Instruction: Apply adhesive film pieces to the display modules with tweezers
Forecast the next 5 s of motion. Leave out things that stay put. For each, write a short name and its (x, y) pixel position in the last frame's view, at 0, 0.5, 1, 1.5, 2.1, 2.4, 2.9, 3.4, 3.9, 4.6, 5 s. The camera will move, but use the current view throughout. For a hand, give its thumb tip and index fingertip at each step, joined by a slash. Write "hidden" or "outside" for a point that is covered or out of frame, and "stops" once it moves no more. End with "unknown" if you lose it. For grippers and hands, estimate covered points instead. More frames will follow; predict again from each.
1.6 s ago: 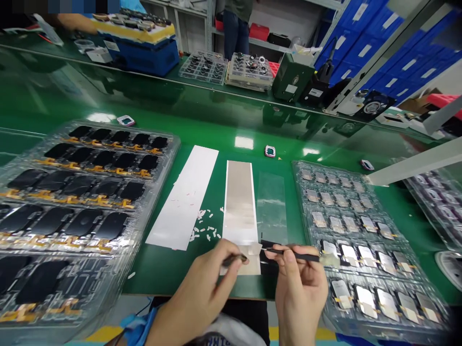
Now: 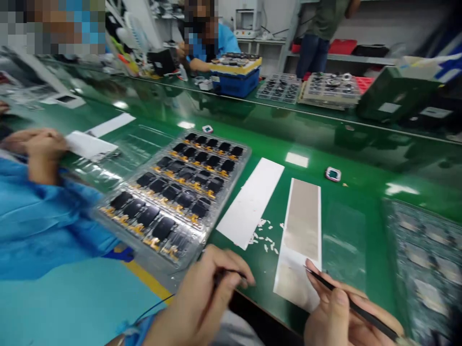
black tweezers with taped handle: (365, 313) (339, 292) (357, 299) (294, 293) (292, 293) (293, 296) (300, 244) (299, 245) (310, 249) (307, 260) (307, 256)
display module with orange flex cable: (230, 276) (175, 241) stops
display module with orange flex cable: (163, 228) (167, 232) (171, 239) (264, 249) (264, 247) (264, 252) (257, 240) (256, 240) (257, 245) stops
small beige adhesive film piece: (230, 248) (179, 236) stops
left hand: (232, 259)/(233, 267) (170, 232)/(172, 226) (170, 239)/(190, 211) (272, 248)/(272, 248) (276, 253)/(276, 254) (273, 257)/(277, 260) (264, 241)/(261, 248) (264, 239)/(262, 243) (265, 246)/(258, 246) (264, 243)/(262, 245) (265, 243)/(262, 243)
right hand: (333, 285)/(354, 299) (327, 283)/(312, 273) (329, 281)/(330, 283) (284, 256)/(279, 251) (286, 256)/(279, 247) (285, 258)/(275, 248) (282, 236)/(278, 236) (274, 238)/(270, 231) (271, 242)/(269, 250) (269, 243)/(270, 251) (275, 239)/(274, 248)

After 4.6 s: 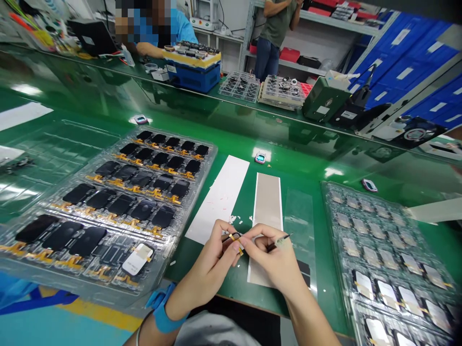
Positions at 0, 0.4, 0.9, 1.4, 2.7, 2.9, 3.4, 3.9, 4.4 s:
black tweezers with taped handle: (273, 245) (273, 242) (330, 272) (320, 271) (310, 270) (308, 269) (307, 268) (307, 266) (307, 274)
display module with orange flex cable: (231, 240) (231, 241) (268, 290) hidden (249, 244) (249, 246) (248, 247) (248, 248) (132, 255)
small beige adhesive film piece: hidden hidden (271, 263) (271, 262) (255, 244) (252, 243) (252, 244) (252, 244) hidden
left hand: (236, 239)/(234, 241) (237, 239)/(234, 240) (265, 293)/(279, 283) (263, 292)/(271, 294) (254, 243)/(251, 244) (248, 238)/(251, 242) (249, 236)/(250, 244) (251, 236)/(247, 244) (142, 249)/(145, 257)
right hand: (240, 238)/(242, 245) (245, 234)/(246, 242) (299, 263)/(299, 262) (293, 264)/(294, 264) (283, 256)/(294, 262) (279, 255)/(290, 262) (279, 252)/(289, 259) (279, 254)/(288, 258) (275, 256)/(294, 264)

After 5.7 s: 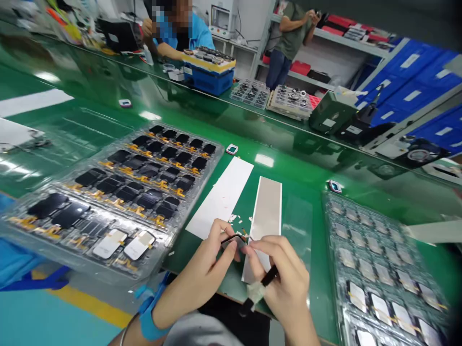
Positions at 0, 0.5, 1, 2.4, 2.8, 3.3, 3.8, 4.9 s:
black tweezers with taped handle: (266, 281) (250, 268) (263, 229) (267, 231) (266, 236) (265, 238) (312, 267) (304, 267)
display module with orange flex cable: (231, 241) (233, 238) (235, 244) (230, 245) (230, 240) (229, 239) (255, 291) (258, 291)
left hand: (236, 240)/(236, 240) (240, 238)/(243, 239) (242, 244)/(243, 248) (235, 243)/(230, 242) (235, 239)/(233, 240) (234, 238)/(232, 239) (250, 289)/(261, 289) (252, 293)/(262, 293)
right hand: (252, 249)/(250, 247) (250, 243)/(244, 235) (254, 226)/(252, 229) (240, 235)/(238, 243) (239, 233)/(238, 242) (238, 234)/(237, 242) (299, 261)/(288, 269) (287, 261)/(290, 260)

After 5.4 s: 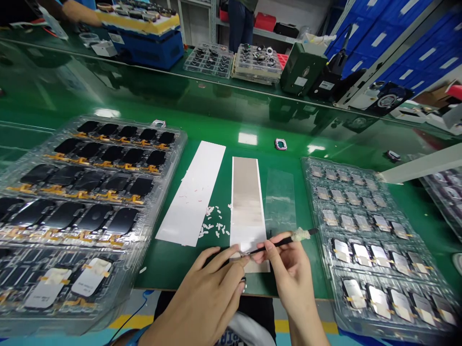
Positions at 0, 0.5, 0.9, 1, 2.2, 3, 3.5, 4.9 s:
black tweezers with taped handle: (284, 241) (288, 232) (280, 231) (286, 229) (276, 247) (275, 246) (273, 245) hidden
display module with orange flex cable: (243, 283) (241, 282) (241, 283) (241, 282) (227, 247) (226, 247) (224, 246) outside
small beige adhesive film piece: (245, 250) (244, 247) (245, 248) (248, 244) (231, 250) (230, 249) hidden hidden
left hand: (240, 281)/(258, 264) (238, 281)/(256, 262) (238, 281)/(257, 265) (238, 280)/(256, 264) (227, 236)/(231, 242) (226, 236)/(231, 242) (225, 238)/(227, 242) outside/(14, 290)
right hand: (267, 239)/(269, 243) (269, 235)/(275, 233) (264, 229)/(272, 232) (270, 227)/(277, 229) (258, 242)/(262, 247) stops

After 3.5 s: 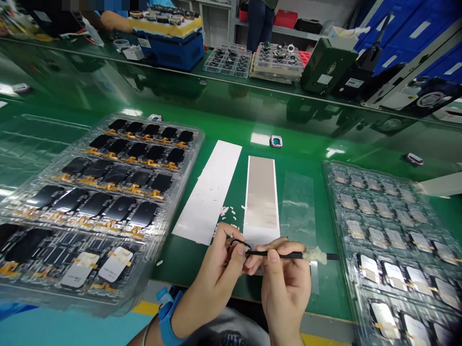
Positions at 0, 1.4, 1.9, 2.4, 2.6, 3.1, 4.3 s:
black tweezers with taped handle: (293, 255) hidden hidden (317, 274) (286, 297) (260, 279) (275, 227)
display module with orange flex cable: (240, 249) outside (47, 264) stops
display module with orange flex cable: (30, 243) hidden outside (62, 295) (202, 254) (223, 245) (223, 239)
left hand: (241, 241)/(243, 245) (39, 265)/(55, 269) (20, 252)/(36, 242) (114, 264)/(124, 261) (212, 245)/(212, 245) (235, 242)/(238, 243) (228, 236)/(227, 239)

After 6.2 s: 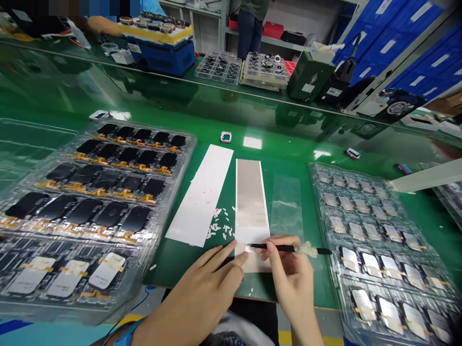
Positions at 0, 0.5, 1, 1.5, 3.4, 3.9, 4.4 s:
black tweezers with taped handle: (289, 248) (305, 251) (293, 257) (292, 256) hidden hidden (284, 246)
display module with orange flex cable: (226, 247) (231, 253) (233, 241) (233, 243) (2, 255) (4, 260) hidden
display module with orange flex cable: outside outside outside outside hidden outside (20, 239)
small beige adhesive film piece: (242, 247) (255, 242) (237, 237) (236, 239) hidden (12, 250) hidden
left hand: (228, 280)/(242, 278) (235, 253)/(240, 252) (229, 231)/(233, 235) (230, 231)/(234, 236) outside/(36, 247) outside outside/(41, 211)
right hand: (268, 244)/(264, 248) (292, 244)/(292, 245) (269, 246)/(274, 250) (269, 245)/(274, 251) unknown

